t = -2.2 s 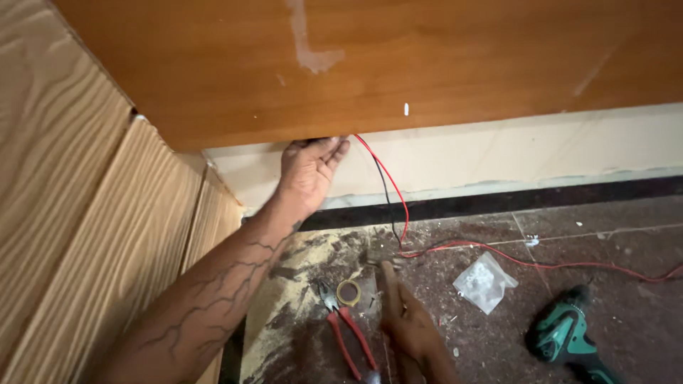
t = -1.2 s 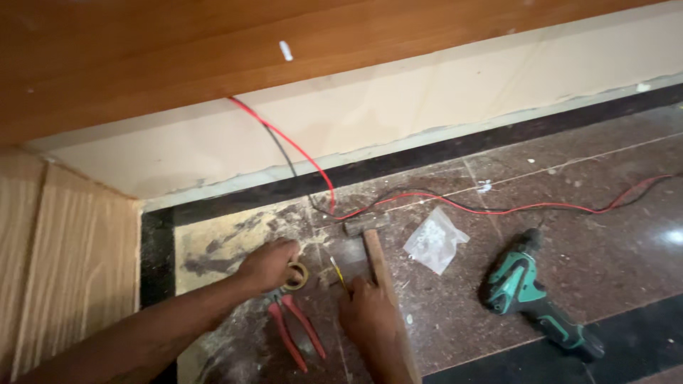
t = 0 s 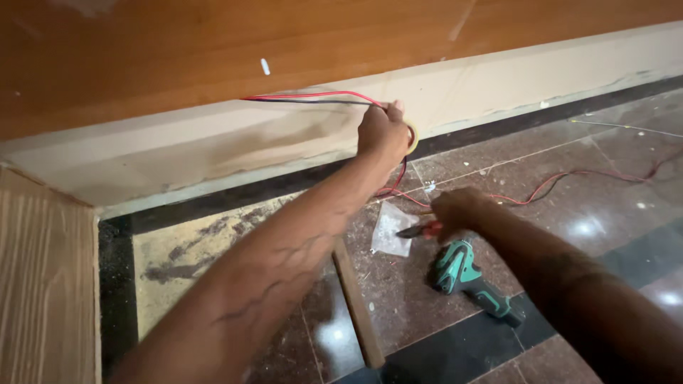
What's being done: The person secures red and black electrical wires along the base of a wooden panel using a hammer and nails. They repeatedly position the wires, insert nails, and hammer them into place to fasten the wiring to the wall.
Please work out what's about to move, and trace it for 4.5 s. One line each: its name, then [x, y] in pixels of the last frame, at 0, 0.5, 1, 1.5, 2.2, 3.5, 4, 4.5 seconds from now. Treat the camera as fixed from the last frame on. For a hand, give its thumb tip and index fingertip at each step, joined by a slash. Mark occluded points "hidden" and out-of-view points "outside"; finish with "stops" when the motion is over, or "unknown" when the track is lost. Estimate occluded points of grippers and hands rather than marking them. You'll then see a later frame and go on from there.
red and black wires: [386, 109] [408, 115] [461, 102] [474, 133] [547, 61] [652, 70] [614, 89] [598, 51]
yellow tape roll: [408, 137] [433, 137] [496, 120] [475, 172] [441, 219] stops
red-handled pliers: [425, 229] [511, 224] stops
yellow tester screwdriver: [450, 258] [517, 214] [533, 198] stops
left hand: [401, 104]/[398, 120] [405, 113]/[411, 127] [445, 101]/[455, 112] [440, 152]/[431, 162] [430, 97]/[427, 90] [534, 29]/[499, 28] [528, 14]/[470, 25] [515, 6]/[462, 17]
right hand: [440, 244]/[446, 228] [505, 245]/[508, 227] [457, 190]/[466, 183] [454, 140]/[447, 137] [541, 73]/[537, 73] [562, 50]/[564, 47] [525, 58]/[525, 56] [516, 102]/[513, 85]

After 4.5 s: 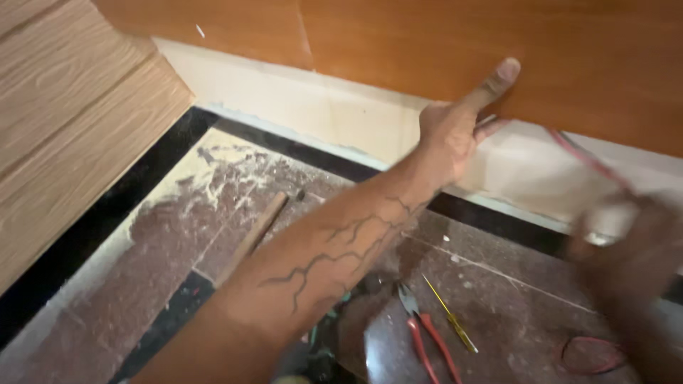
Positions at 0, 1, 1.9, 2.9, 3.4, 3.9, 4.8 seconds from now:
red and black wires: [603, 171] [583, 181] [595, 233] [593, 234] [590, 241] [598, 241] [618, 230]
left hand: [505, 72]/[497, 78] [547, 115]/[549, 98] [499, 87]/[492, 94] [484, 120]/[481, 121] [482, 123]/[484, 124] [489, 121]/[490, 116] [498, 115]/[497, 110]
right hand: [575, 222]/[590, 202] [322, 256]/[311, 247] [499, 148]/[501, 145] [489, 153]/[499, 145] [486, 142]/[495, 154] [498, 137]/[505, 140] [504, 122]/[522, 119]

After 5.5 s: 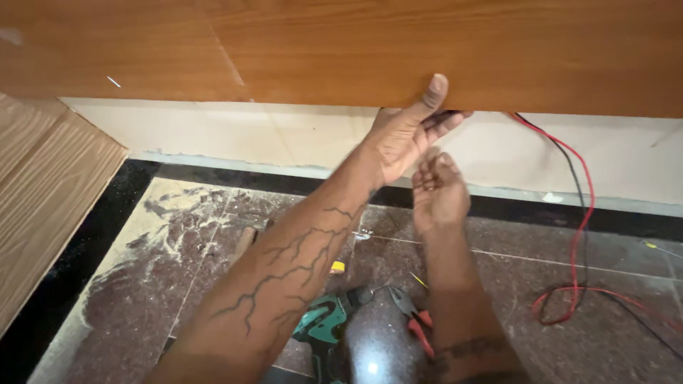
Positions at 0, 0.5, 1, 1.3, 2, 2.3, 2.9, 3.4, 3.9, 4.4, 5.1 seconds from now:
red and black wires: [585, 181] [588, 191] [586, 195] [584, 203] [588, 195] [590, 202] [594, 199] [597, 203] [593, 204] [593, 183] hidden
left hand: [434, 89]/[453, 87] [440, 86]/[456, 86] [437, 112]/[440, 94] [424, 106]/[427, 101] [436, 107]/[437, 100] [438, 105]/[445, 106] [447, 103]/[449, 107] [451, 108]/[455, 101] [454, 118]/[457, 104] [473, 111]/[468, 94] [498, 147]/[502, 131]
right hand: [450, 149]/[443, 142] [475, 117]/[480, 103] [460, 113]/[475, 102] [451, 116]/[459, 108] [456, 114]/[474, 102] [458, 116]/[469, 108] [459, 115]/[475, 107] [461, 114]/[484, 108] [469, 119]/[472, 132] [252, 358]/[248, 322] [268, 271]/[272, 244]

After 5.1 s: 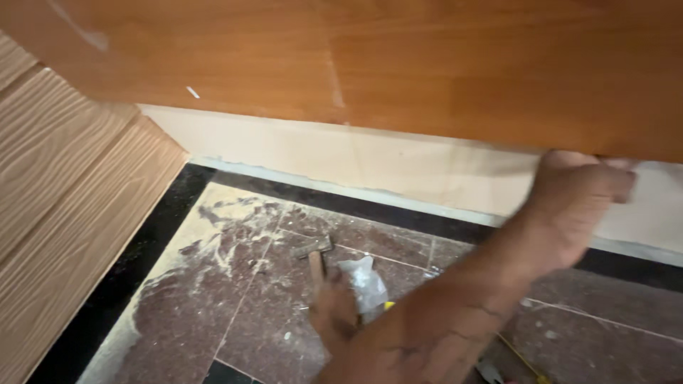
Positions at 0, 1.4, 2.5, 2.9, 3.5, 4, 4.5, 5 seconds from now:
wooden-handled hammer: [322, 288] [682, 378] [611, 379] [528, 359] [523, 352] stops
left hand: [628, 191]/[635, 172] [533, 167]/[556, 132] [545, 154]/[554, 126] [565, 149]/[564, 123] [572, 148]/[576, 127] [580, 148]/[580, 142] [579, 147]/[574, 146] [576, 146]/[569, 141]
right hand: [316, 293]/[321, 263] [584, 252]/[585, 202] [527, 275]/[543, 232] [494, 313]/[500, 289] [624, 139]/[610, 140] [625, 146]/[611, 144] [628, 140]/[626, 137] [635, 148]/[634, 146]

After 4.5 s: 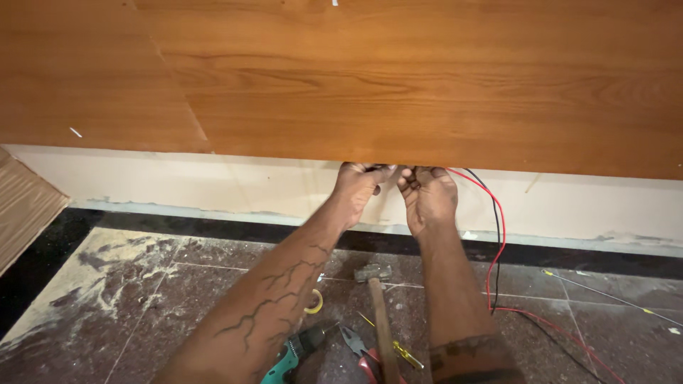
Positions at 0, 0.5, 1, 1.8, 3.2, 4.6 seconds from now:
wooden-handled hammer: [382, 323] [382, 323] [378, 323] [401, 266] [394, 271] [374, 278]
red and black wires: [502, 235] [500, 236] [491, 244] [494, 246] [493, 245] [490, 242]
left hand: [394, 167]/[392, 167] [392, 167]/[389, 165] [387, 164]/[381, 167] [390, 163]/[388, 162] [391, 162]/[389, 159] [356, 172]/[362, 154]
right hand: [420, 162]/[418, 160] [425, 166]/[423, 165] [366, 338]/[382, 332] [393, 245]/[384, 238] [390, 251]/[386, 249] [376, 245]/[369, 244]

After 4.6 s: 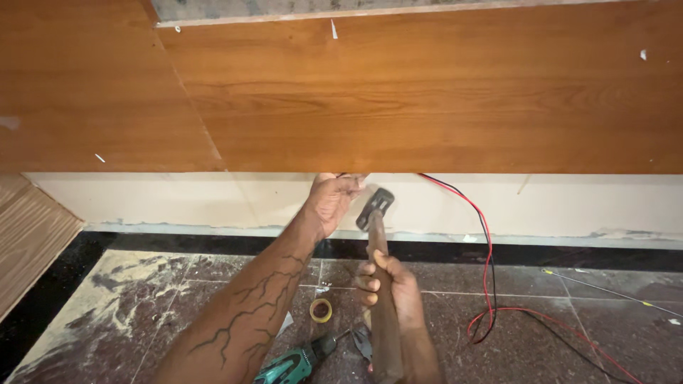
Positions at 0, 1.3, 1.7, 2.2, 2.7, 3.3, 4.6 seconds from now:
wooden-handled hammer: [381, 279] [383, 274] [393, 269] [390, 273] [391, 272] [393, 259] [400, 257]
right hand: [380, 251]/[374, 250] [383, 247]/[375, 247] [393, 243]/[380, 236] [380, 257]/[378, 229] [385, 254]/[383, 224] [390, 255]/[378, 214] [395, 253]/[378, 226]

